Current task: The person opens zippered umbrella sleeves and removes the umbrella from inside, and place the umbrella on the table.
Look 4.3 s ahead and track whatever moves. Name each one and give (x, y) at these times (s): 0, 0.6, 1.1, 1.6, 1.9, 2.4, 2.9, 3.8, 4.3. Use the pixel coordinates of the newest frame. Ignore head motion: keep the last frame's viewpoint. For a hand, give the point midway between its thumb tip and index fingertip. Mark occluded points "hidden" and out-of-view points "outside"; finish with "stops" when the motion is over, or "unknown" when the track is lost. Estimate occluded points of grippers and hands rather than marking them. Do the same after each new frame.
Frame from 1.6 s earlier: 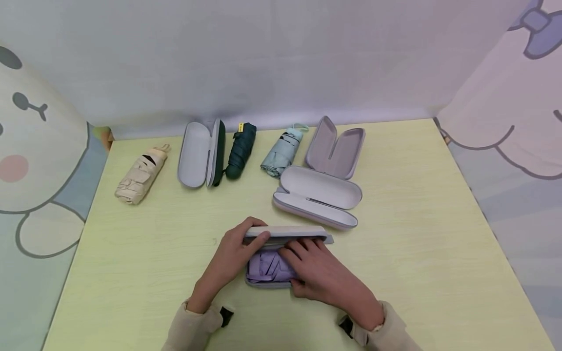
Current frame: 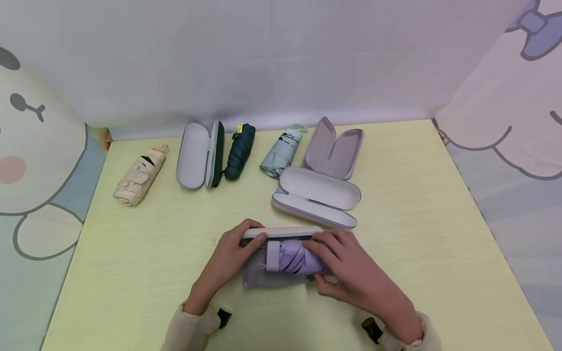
purple folded umbrella: (299, 257) (345, 210) (377, 175) (396, 157) (400, 157) (400, 164) (400, 166) (403, 170) (403, 170)
cream umbrella case with grey lining: (283, 254) (283, 255) (281, 256) (279, 257) (277, 257) (277, 255) (267, 253) (228, 222) (234, 209)
left hand: (266, 235) (265, 235) (262, 236) (259, 237) (256, 237) (256, 235) (242, 234) (193, 219) (199, 215)
right hand: (312, 262) (360, 216) (392, 181) (408, 164) (411, 161) (410, 164) (416, 166) (411, 206) (393, 218)

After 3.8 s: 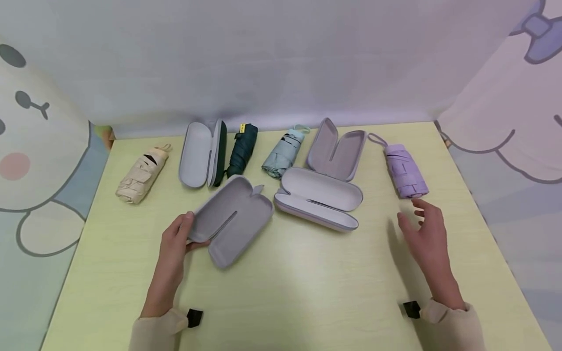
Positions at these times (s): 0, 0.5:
cream umbrella case with grey lining: (230, 221) (236, 209)
right hand: (413, 208) (395, 220)

